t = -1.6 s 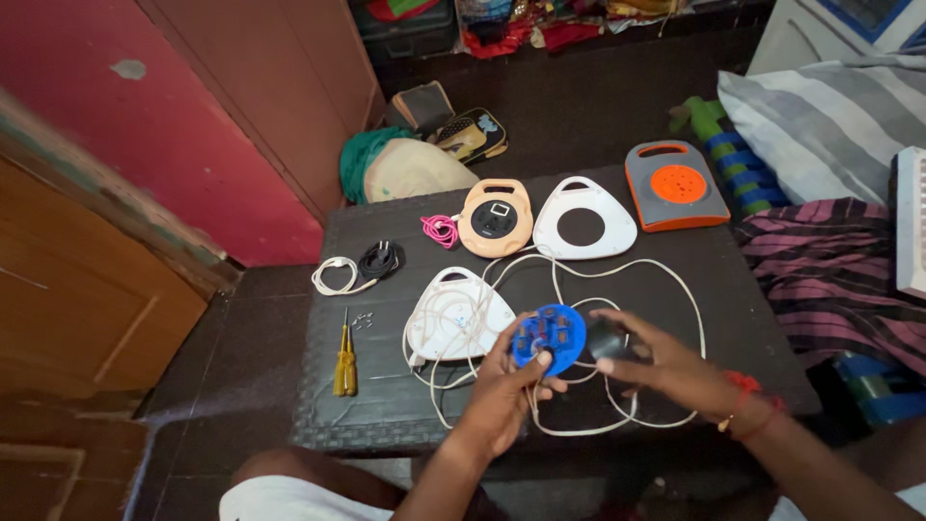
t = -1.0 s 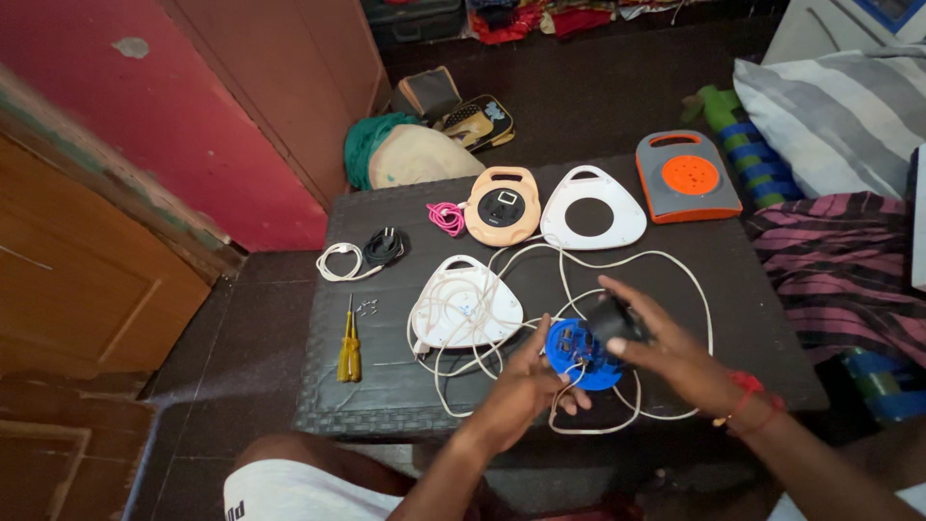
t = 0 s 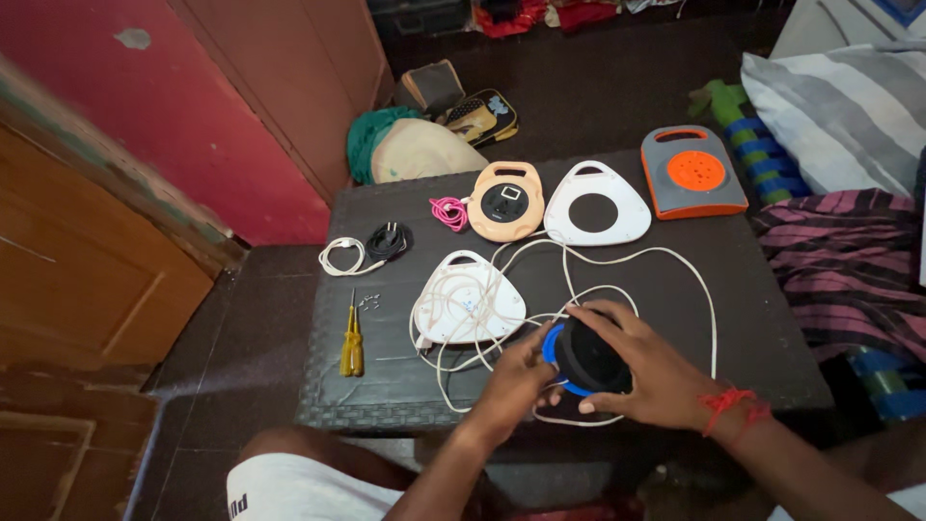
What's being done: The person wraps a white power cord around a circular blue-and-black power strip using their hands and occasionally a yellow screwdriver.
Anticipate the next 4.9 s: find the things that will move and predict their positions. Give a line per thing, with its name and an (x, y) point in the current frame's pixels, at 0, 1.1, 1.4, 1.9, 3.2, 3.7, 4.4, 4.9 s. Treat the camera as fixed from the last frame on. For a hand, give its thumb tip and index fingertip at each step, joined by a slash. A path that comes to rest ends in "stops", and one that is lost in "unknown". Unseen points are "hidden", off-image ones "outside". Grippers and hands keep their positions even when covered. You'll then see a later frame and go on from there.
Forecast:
blue round socket plate: (564, 360) (581, 335) (582, 335) (581, 336) hidden (565, 324) (459, 328) (395, 331)
black round reel cover: (593, 355) (607, 332) (606, 332) (603, 334) (585, 354) (585, 360) (492, 311) (422, 319)
long white power cord: (564, 318) (555, 336) (555, 337) (556, 335) (551, 311) (556, 307) (579, 330) (572, 315)
left hand: (557, 367)/(566, 322) (579, 354)/(573, 347) (580, 361)/(577, 352) (584, 364)/(583, 360) (578, 369)/(564, 335) (580, 372)/(562, 318) (492, 311)/(489, 304) (421, 315)/(417, 310)
right hand: (583, 413)/(566, 304) (606, 371)/(604, 279) (603, 370)/(606, 280) (592, 376)/(604, 281) (594, 347)/(591, 315) (591, 358)/(580, 312) (602, 403)/(612, 360) (620, 352)/(607, 335)

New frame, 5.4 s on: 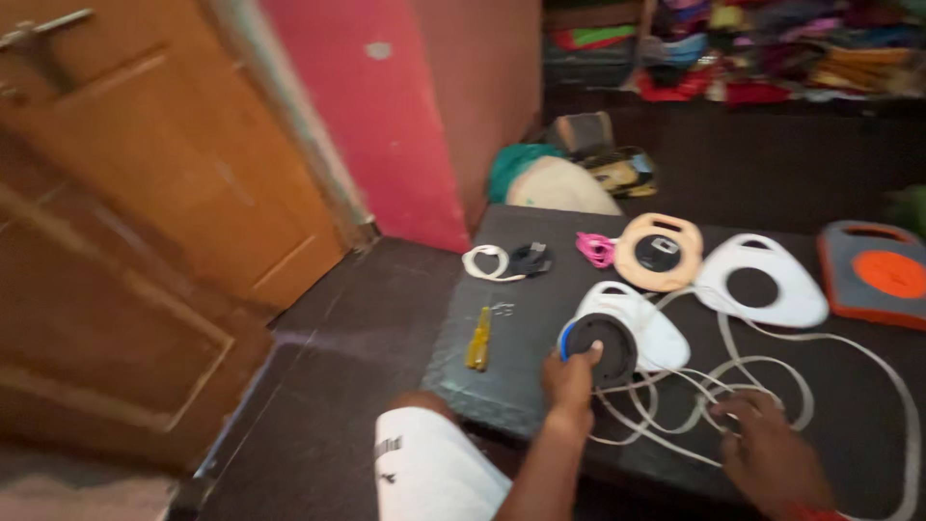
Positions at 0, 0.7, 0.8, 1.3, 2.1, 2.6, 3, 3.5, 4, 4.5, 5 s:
blue round socket plate: (570, 344) (460, 373) (455, 375) (463, 361) hidden hidden hidden hidden hidden hidden hidden
black round reel cover: (600, 350) (486, 361) (478, 359) (489, 344) (738, 408) (810, 496) (812, 498) (813, 498) (773, 459) (634, 416) (553, 400)
long white power cord: (716, 388) (732, 399) stops
small metal screw: hidden hidden hidden hidden (840, 430) outside outside hidden hidden hidden hidden
left hand: (596, 345)/(578, 339) (488, 371)/(473, 379) (484, 371)/(465, 387) (473, 349)/(476, 352) (687, 383)/(713, 389) (768, 454)/(781, 478) (772, 453)/(776, 479) (777, 453)/(782, 481) (732, 427)/(749, 438) (597, 411)/(618, 412) (523, 411)/(533, 401)
right hand: (724, 440)/(718, 411) (513, 331)/(506, 316) (512, 324)/(503, 313) (522, 316)/(519, 314) (863, 446)/(851, 432) outside/(832, 494) outside/(800, 491) outside/(802, 501) (870, 505)/(854, 477) (774, 472)/(768, 452) (543, 357)/(534, 348)

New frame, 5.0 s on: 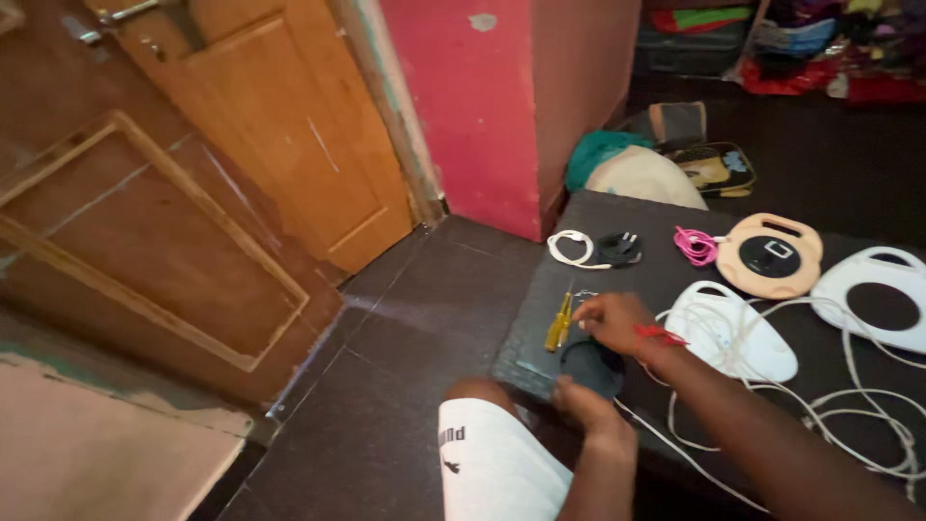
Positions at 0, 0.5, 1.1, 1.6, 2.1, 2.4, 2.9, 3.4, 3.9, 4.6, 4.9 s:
black round reel cover: (590, 370) (557, 359) (553, 362) (557, 357) (559, 353) (646, 358) (806, 444) (861, 461) (836, 442) (806, 430) (795, 425)
large yellow screwdriver: (556, 327) (556, 327) (534, 315) (528, 309) (730, 274) outside outside outside outside outside outside
left hand: (560, 379)/(568, 370) (543, 379)/(547, 376) (540, 376)/(543, 375) (537, 377)/(538, 376) (536, 361)/(541, 353) (607, 352)/(624, 344) (771, 401)/(778, 401) (824, 404)/(844, 410) (801, 387)/(838, 406) (774, 382)/(808, 397) (765, 379)/(797, 391)
right hand: (584, 326)/(575, 317) (562, 319)/(556, 314) (548, 312)/(564, 309) (533, 322)/(532, 311) (724, 292)/(731, 276) outside outside outside outside (918, 499)/(921, 458) (920, 467)/outside

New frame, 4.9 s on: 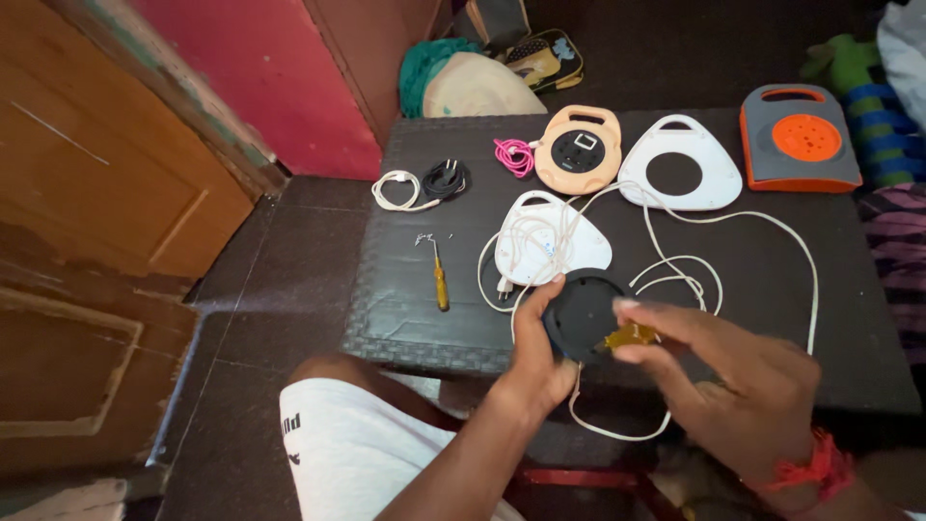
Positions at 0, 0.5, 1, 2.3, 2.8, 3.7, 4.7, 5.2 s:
black round reel cover: (587, 316) (597, 322) (586, 324) (578, 316) (584, 318) (568, 316) (559, 313) (567, 313)
large yellow screwdriver: (628, 337) (635, 354) (627, 350) (648, 333) (642, 333) (627, 335) (638, 343) (638, 332)
left hand: (558, 279)/(587, 282) (585, 303)/(592, 271) (575, 309)/(580, 280) (567, 304)/(570, 269) (578, 303)/(574, 277) (566, 308)/(563, 275) (558, 306)/(555, 273) (561, 300)/(560, 271)
right hand: (622, 346)/(633, 305) (639, 366)/(633, 324) (624, 352)/(621, 322) (633, 345)/(659, 311) (652, 334)/(641, 273) (618, 350)/(619, 284) (612, 348)/(634, 333) (640, 338)/(630, 278)

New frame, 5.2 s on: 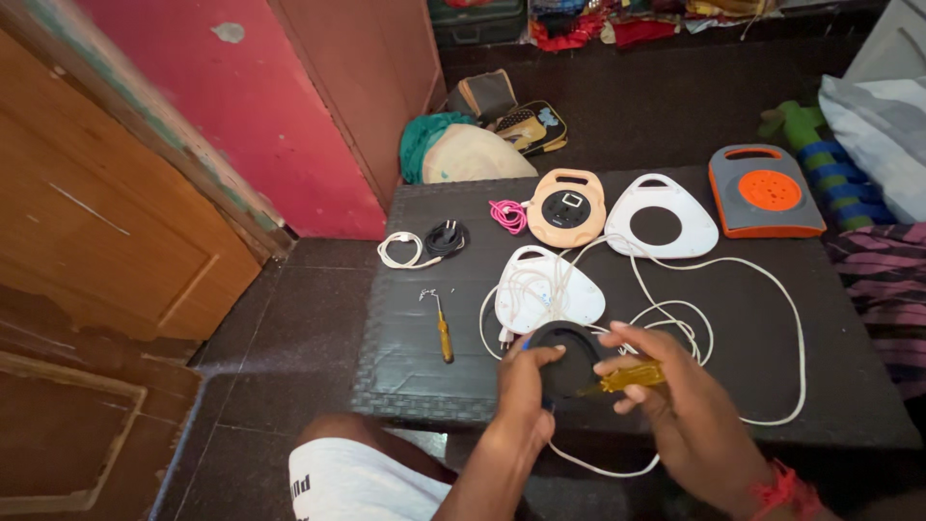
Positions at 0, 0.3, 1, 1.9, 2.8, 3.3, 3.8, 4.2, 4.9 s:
large yellow screwdriver: (629, 378) (636, 375) (618, 388) (628, 384) (629, 374) (629, 377) (625, 377) (629, 372) (646, 368)
left hand: (559, 351)/(556, 324) (568, 341)/(578, 341) (559, 347)/(560, 341) (552, 348)/(547, 329) (555, 351)/(553, 336) (558, 348)/(553, 334) (561, 350)/(556, 336) (565, 355)/(562, 341) (559, 342)/(557, 326)
right hand: (632, 383)/(618, 328) (640, 379)/(621, 349) (630, 393)/(608, 360) (612, 390)/(633, 380) (638, 379)/(628, 355) (615, 385)/(638, 369) (640, 380)/(616, 331) (624, 375)/(633, 347) (634, 377)/(646, 338)

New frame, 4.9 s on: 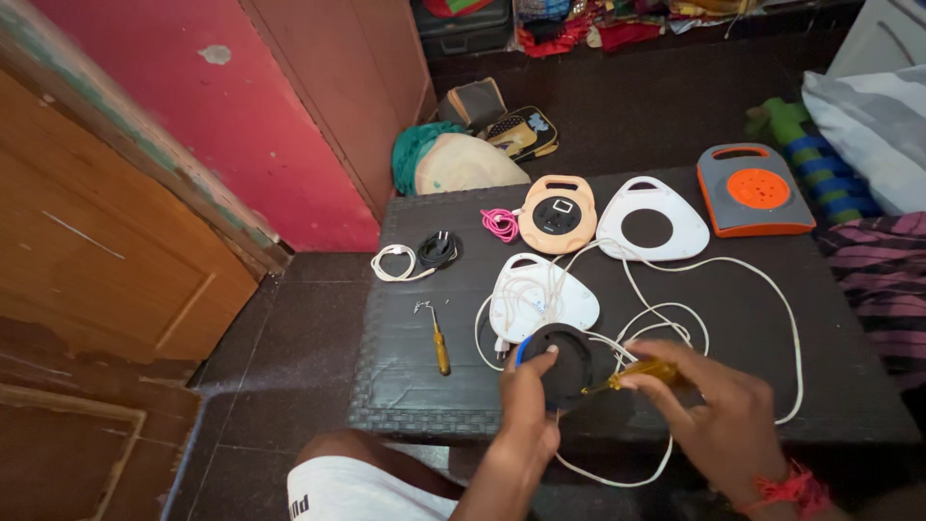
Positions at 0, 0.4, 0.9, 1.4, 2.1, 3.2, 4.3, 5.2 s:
blue round socket plate: (522, 352) (529, 354) (520, 354) (515, 356) (532, 365) (545, 407) (600, 370) (480, 364)
black round reel cover: (557, 366) (562, 371) (551, 373) (547, 373) (560, 360) (566, 383) (566, 348) (466, 330)
large yellow screwdriver: (638, 375) (628, 386) (629, 383) (621, 379) (647, 369) (617, 410) (678, 337) (448, 347)
left hand: (554, 350)/(552, 333) (561, 361)/(558, 339) (548, 381)/(543, 344) (545, 382)/(538, 344) (550, 344)/(553, 327) (560, 344)/(573, 354) (523, 319)/(584, 314) (446, 337)/(443, 323)
right hand: (626, 384)/(637, 344) (639, 395)/(605, 360) (635, 387)/(622, 368) (615, 387)/(622, 369) (633, 387)/(629, 359) (626, 428)/(621, 398) (671, 353)/(668, 359) (519, 283)/(511, 291)

